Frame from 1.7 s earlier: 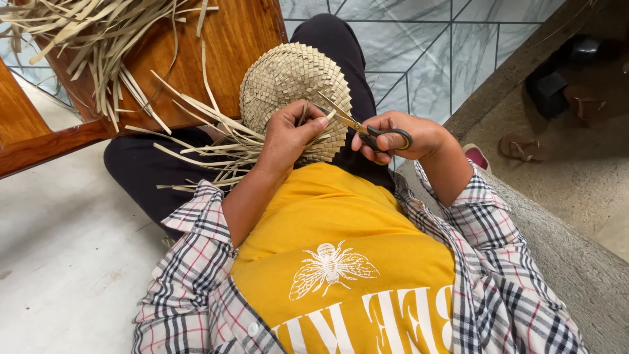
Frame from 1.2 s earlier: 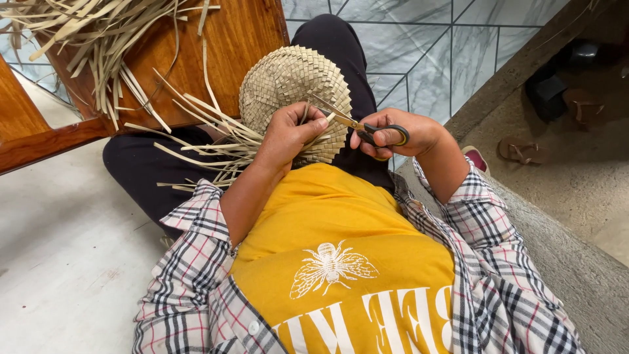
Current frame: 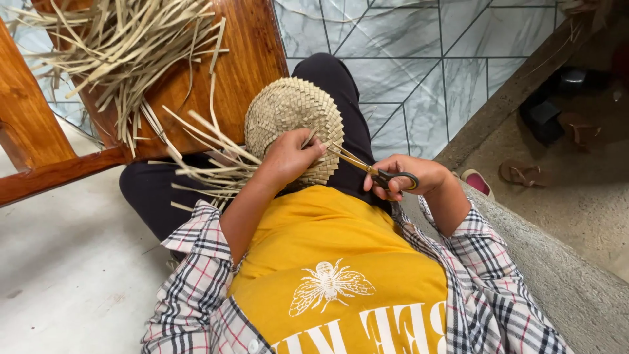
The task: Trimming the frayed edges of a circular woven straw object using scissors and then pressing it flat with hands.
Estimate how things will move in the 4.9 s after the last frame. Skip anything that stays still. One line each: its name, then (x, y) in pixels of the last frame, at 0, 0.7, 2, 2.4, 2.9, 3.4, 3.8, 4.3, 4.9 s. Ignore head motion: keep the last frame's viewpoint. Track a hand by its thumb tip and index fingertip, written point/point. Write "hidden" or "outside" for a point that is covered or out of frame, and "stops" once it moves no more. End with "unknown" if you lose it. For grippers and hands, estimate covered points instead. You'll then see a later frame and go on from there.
black-handled scissors: (374, 172) (359, 163) (363, 167) (377, 181) (365, 177) (358, 176) (351, 174) (362, 176) (369, 183)
left hand: (320, 146)/(318, 157) (329, 155)/(328, 161) (321, 161)/(313, 161) (322, 157)/(322, 156) (322, 165)/(319, 157) (322, 170)/(317, 159) (320, 169)/(315, 158) (305, 155)/(303, 149) (318, 162)/(312, 159)
right hand: (392, 186)/(370, 186) (375, 179)/(356, 177) (367, 201)/(359, 181) (398, 200)/(372, 196) (384, 190)/(358, 191) (372, 202)/(353, 189) (362, 196)/(346, 186) (372, 209)/(356, 188) (382, 209)/(367, 196)

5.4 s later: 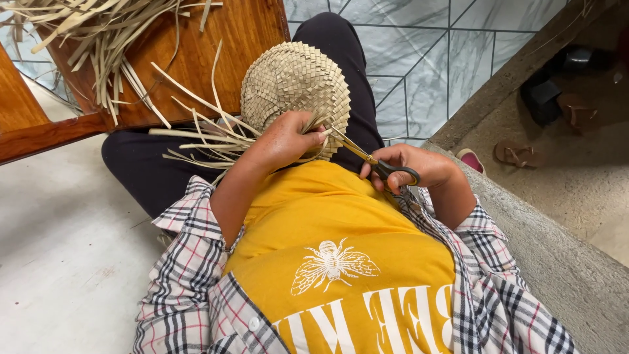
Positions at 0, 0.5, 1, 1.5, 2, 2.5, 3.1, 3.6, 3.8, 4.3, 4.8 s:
black-handled scissors: (374, 161) (357, 153) (353, 152) (377, 170) (375, 168) (376, 159) (359, 145) (356, 142) (361, 141) (376, 160) (378, 159)
left hand: (322, 142)/(322, 141) (322, 142)/(319, 137) (321, 143)/(318, 136) (321, 144)/(310, 134) (324, 144)/(314, 143) (328, 123)/(327, 122) (329, 128)/(326, 125) (329, 129)/(325, 125) (320, 114)/(318, 115) (316, 146)/(312, 137) (327, 127)/(323, 119)
right hand: (390, 186)/(367, 175) (369, 178)/(353, 170) (360, 173)/(349, 167) (393, 198)/(371, 183) (393, 194)/(373, 183) (397, 183)/(372, 171) (372, 169)/(353, 158) (368, 160)/(349, 152) (368, 164)/(354, 151) (392, 188)/(373, 176) (394, 184)/(374, 172)

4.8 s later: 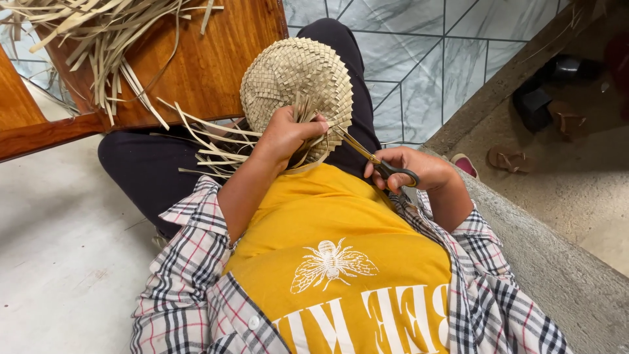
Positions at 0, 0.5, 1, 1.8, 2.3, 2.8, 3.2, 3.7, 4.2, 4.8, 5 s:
black-handled scissors: (376, 161) (372, 159) (357, 148) (370, 159) (380, 158) (375, 151) (362, 140) (358, 135) (375, 159) (375, 155) (368, 148)
small bunch of straw trimmings: (275, 141) (275, 143) (275, 144) (264, 140) (288, 132) (288, 131) (286, 131) (286, 130) (275, 132) (291, 134) (290, 135)
left hand: (327, 129)/(322, 121) (327, 132)/(321, 126) (326, 136)/(322, 129) (321, 121)/(306, 128) (332, 114)/(333, 112) (332, 114)/(330, 109) (330, 115)/(327, 112) (330, 117)/(328, 113) (330, 125)/(321, 123) (332, 118)/(330, 110) (330, 122)/(325, 112)
right hand: (392, 186)/(372, 174) (390, 180)/(367, 171) (372, 165)/(350, 160) (381, 186)/(366, 171) (394, 185)/(373, 170) (388, 169)/(366, 162) (373, 157)/(354, 150) (364, 156)/(351, 146) (385, 185)/(370, 171) (387, 178)/(368, 166) (380, 167)/(360, 158)

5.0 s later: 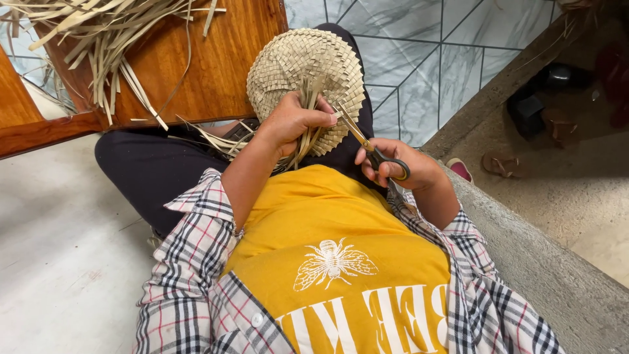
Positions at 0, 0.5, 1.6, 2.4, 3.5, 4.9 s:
black-handled scissors: (370, 148) (361, 142) (376, 156) (375, 156) (378, 159) (365, 142)
small bunch of straw trimmings: (292, 134) (290, 135) (279, 125) (278, 123) (278, 122) (289, 129)
left hand: (332, 122)/(327, 112) (332, 126)/(328, 115) (327, 122)/(328, 120) (322, 102)/(317, 107) (314, 118)/(320, 112) (337, 118)/(335, 114)
right hand: (382, 168)/(361, 158) (370, 162)/(353, 152) (400, 167)/(370, 170) (403, 157)/(369, 170) (396, 172)/(370, 172) (386, 155)/(354, 148)

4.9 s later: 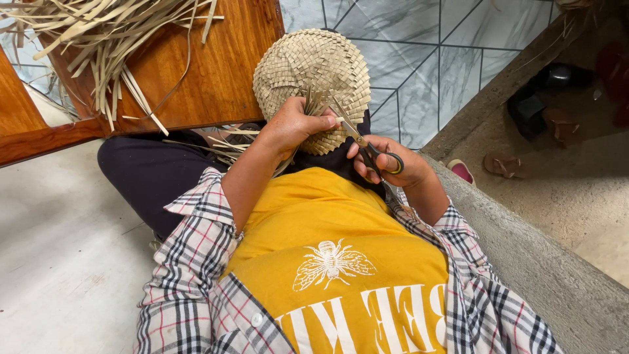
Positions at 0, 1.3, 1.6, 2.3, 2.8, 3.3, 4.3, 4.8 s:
black-handled scissors: (363, 144) (382, 160) (375, 153) (358, 140) (356, 138) (355, 137) (375, 99) (390, 98)
small bunch of straw trimmings: (287, 133) (300, 132) (300, 131) (301, 132) (298, 132) (299, 133) (273, 141) outside
left hand: (335, 121)/(332, 117) (340, 110)/(338, 110) (340, 107)/(334, 117) (339, 114)/(333, 119) (337, 114)/(332, 118) (339, 113)/(326, 120) (305, 77)/(303, 93) outside
right hand: (384, 157)/(352, 151) (403, 180)/(371, 168) (396, 171)/(365, 161) (367, 158)/(347, 144) (364, 157)/(344, 143) (361, 157)/(345, 142) (350, 107)/(366, 87) (369, 116)/(376, 101)

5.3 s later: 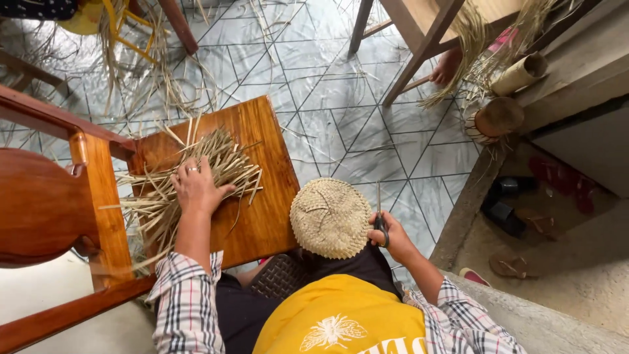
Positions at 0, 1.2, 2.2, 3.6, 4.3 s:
round woven straw piece: (331, 218) (340, 206) (360, 223) (361, 248) (339, 252)
black-handled scissors: (379, 218) (386, 209) (411, 202) (410, 228) (395, 230)
left hand: (231, 188)/(204, 159) (241, 250)/(236, 245) (210, 307)/(208, 303) (305, 312)/(299, 283) (300, 252)/(295, 236)
right hand: (366, 233)/(370, 219) (371, 222)/(376, 209) (403, 224)/(400, 210) (392, 249)/(393, 227) (378, 263)/(379, 235)

